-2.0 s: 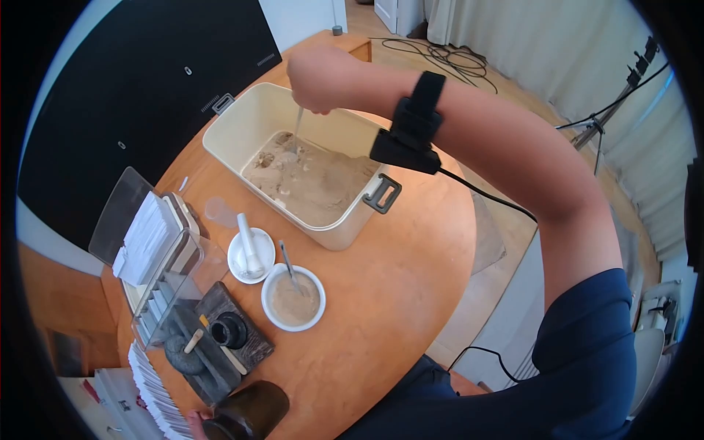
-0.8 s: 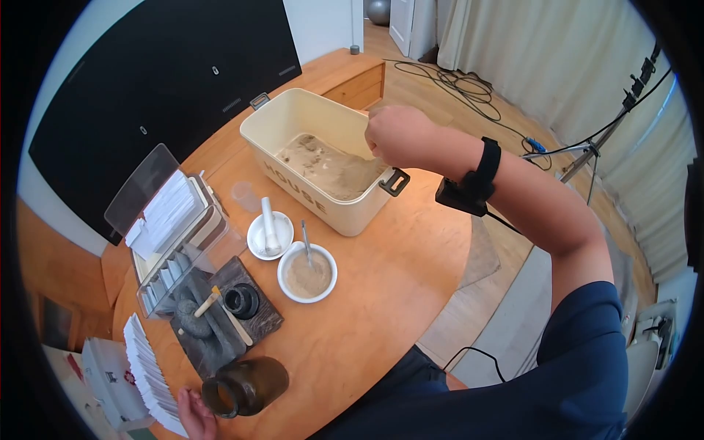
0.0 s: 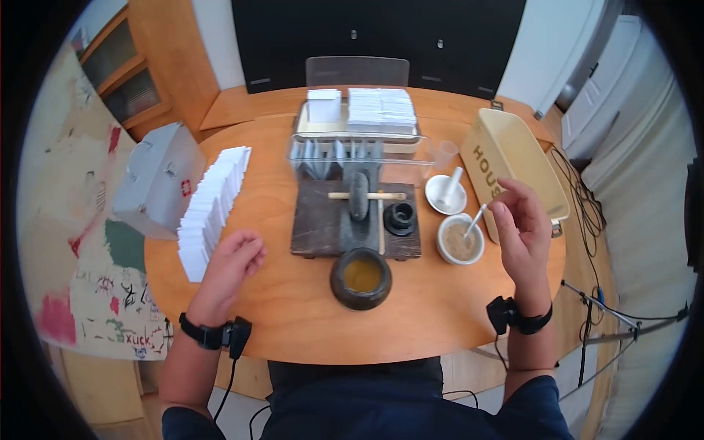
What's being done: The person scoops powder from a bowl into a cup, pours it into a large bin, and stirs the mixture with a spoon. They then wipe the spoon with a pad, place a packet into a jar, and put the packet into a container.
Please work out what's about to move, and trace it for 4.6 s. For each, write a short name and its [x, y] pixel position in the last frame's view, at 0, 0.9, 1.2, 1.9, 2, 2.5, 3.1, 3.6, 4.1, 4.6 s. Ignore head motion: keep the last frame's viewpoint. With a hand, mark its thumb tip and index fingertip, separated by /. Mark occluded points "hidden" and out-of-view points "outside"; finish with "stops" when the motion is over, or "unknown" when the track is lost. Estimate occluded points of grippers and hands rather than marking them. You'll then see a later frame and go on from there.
white paper packet: [194, 262] [194, 262] [196, 254] [313, 190] [337, 186] [343, 199] [361, 174] [344, 177] [341, 180] [351, 244]
left hand: [257, 238]/[261, 240] [197, 256]/[174, 239] [208, 265]/[175, 241] [308, 203]/[298, 148] [325, 199]/[323, 146] [330, 185]/[348, 170] [341, 202]/[335, 150] [341, 209]/[330, 141] [335, 203]/[336, 152] [319, 255]/[351, 212]
right hand: [489, 204]/[495, 179] [478, 139]/[474, 120] [466, 153]/[463, 128] [391, 189]/[396, 180] [391, 192]/[396, 181] [358, 187]/[374, 172] [376, 172]/[376, 176] [365, 174]/[359, 181] [373, 173]/[378, 180] [426, 158]/[428, 165]

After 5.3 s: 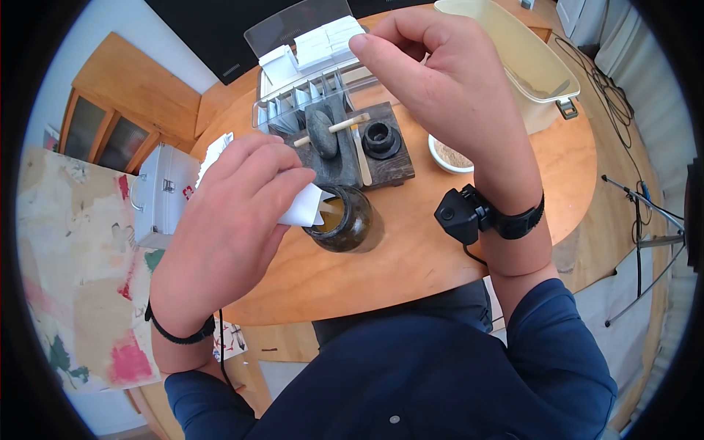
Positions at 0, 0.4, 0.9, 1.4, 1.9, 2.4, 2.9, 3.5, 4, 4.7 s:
white paper packet: [305, 206] [310, 205] [315, 210] [304, 210] [264, 160] [285, 142] [276, 55] [280, 68] stops
left hand: [282, 221]/[308, 177] [282, 227]/[306, 182] [296, 241]/[311, 190] [283, 247]/[301, 194] [272, 197]/[232, 151] [288, 178]/[256, 141] [198, 167]/[208, 165] [213, 170]/[222, 168] [205, 171]/[214, 168] [225, 248]/[184, 236]
right hand: [367, 45]/[371, 52] [358, 43]/[370, 66] [349, 53]/[370, 63] [350, 56]/[369, 64] [332, 95]/[345, 97] [282, 129]/[293, 142] [270, 45]/[275, 43] [271, 63]/[274, 56] [265, 59]/[266, 54] [361, 94]/[361, 93]

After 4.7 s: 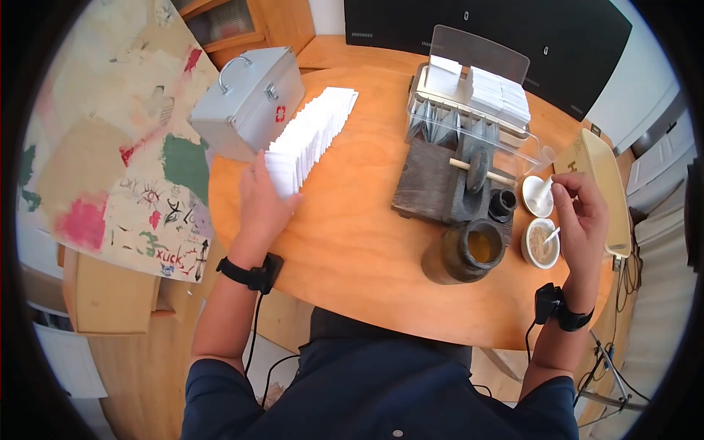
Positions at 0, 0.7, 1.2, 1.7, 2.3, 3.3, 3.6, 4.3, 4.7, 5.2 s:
white paper packet: [282, 176] [392, 157] [489, 189] [491, 135] [492, 144] [486, 157] [467, 166] [495, 234] [507, 244] [512, 245]
left hand: [293, 195]/[258, 152] [385, 141]/[384, 99] [500, 169]/[500, 134] [472, 146]/[465, 104] [480, 182]/[493, 111] [467, 173]/[492, 132] [453, 189]/[482, 143] [474, 220]/[522, 218] [489, 232]/[534, 228] [491, 234]/[539, 227]
right hand: [557, 186]/[555, 183] [541, 190]/[542, 186] [510, 178]/[513, 159] [516, 151]/[514, 154] [508, 152]/[500, 156] [510, 158]/[513, 165] [536, 160]/[536, 169] [577, 169]/[572, 171] [584, 170]/[577, 174] [584, 173]/[577, 174]

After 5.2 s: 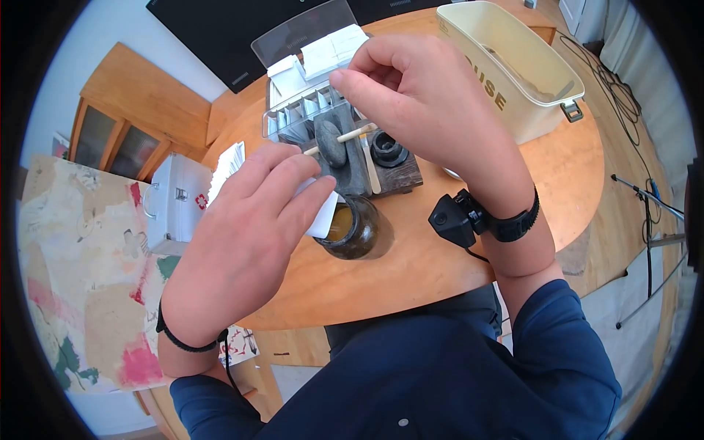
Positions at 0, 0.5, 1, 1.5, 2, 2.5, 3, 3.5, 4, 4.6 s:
white paper packet: [322, 214] [318, 221] [312, 213] [309, 216] [273, 152] [276, 144] [282, 74] [283, 81] stops
left hand: [285, 224]/[324, 184] [295, 239]/[317, 192] [289, 244]/[305, 198] [286, 247]/[297, 203] [284, 189]/[242, 161] [266, 187]/[234, 162] [198, 191]/[208, 189] [225, 185]/[237, 187] [229, 185]/[239, 187] [210, 187]/[221, 189]
right hand: [341, 81]/[362, 81] [342, 77]/[365, 78] [343, 78]/[364, 80] [338, 85]/[361, 87] [312, 129]/[328, 131] [274, 128]/[292, 135] [278, 64]/[281, 61] [278, 72]/[283, 70] [280, 67]/[278, 65] [300, 82]/[299, 69]

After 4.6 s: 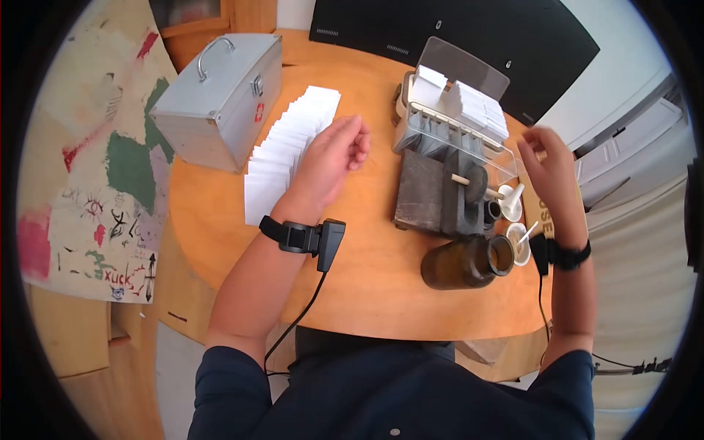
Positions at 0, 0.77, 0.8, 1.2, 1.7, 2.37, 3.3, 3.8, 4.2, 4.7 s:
white paper packet: [262, 205] [267, 189] [267, 190] [262, 199] [506, 180] [511, 171] [507, 169] [511, 182] [509, 240] [526, 253]
left hand: [357, 121]/[367, 135] [282, 209]/[239, 167] [284, 210]/[240, 167] [283, 214]/[240, 168] [511, 176]/[502, 137] [505, 146]/[512, 167] [486, 193]/[512, 144] [497, 201]/[521, 156] [490, 242]/[525, 221] [513, 244]/[538, 235]
right hand: [520, 144]/[525, 136] [570, 218]/[571, 208] [571, 219]/[572, 208] [560, 209]/[561, 200] [555, 203]/[557, 198] [535, 182]/[534, 180] [527, 185]/[517, 188] [548, 189]/[543, 192] [574, 205]/[566, 206] [594, 214]/[583, 217]

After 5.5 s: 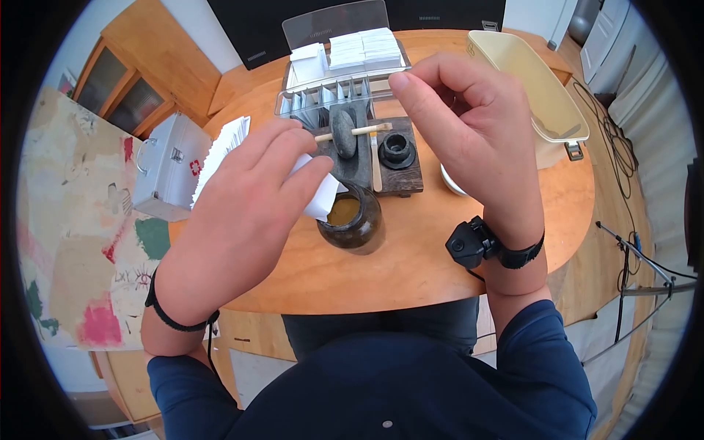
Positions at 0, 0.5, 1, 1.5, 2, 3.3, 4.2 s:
white paper packet: [320, 194] [303, 143] [255, 123] [240, 114] [249, 65] [277, 71] [239, 96]
left hand: [288, 199]/[321, 163] [304, 178]/[281, 109] [291, 151]/[256, 99] [275, 127]/[253, 90] [178, 109]/[166, 98] [120, 143]/[128, 122] [209, 230]/[185, 216]
right hand: [396, 81]/[406, 95] [329, 125]/[338, 141] [276, 81]/[292, 123] [253, 95]/[272, 111] [282, 48]/[292, 41] [287, 50]/[299, 42] [371, 33]/[368, 27]

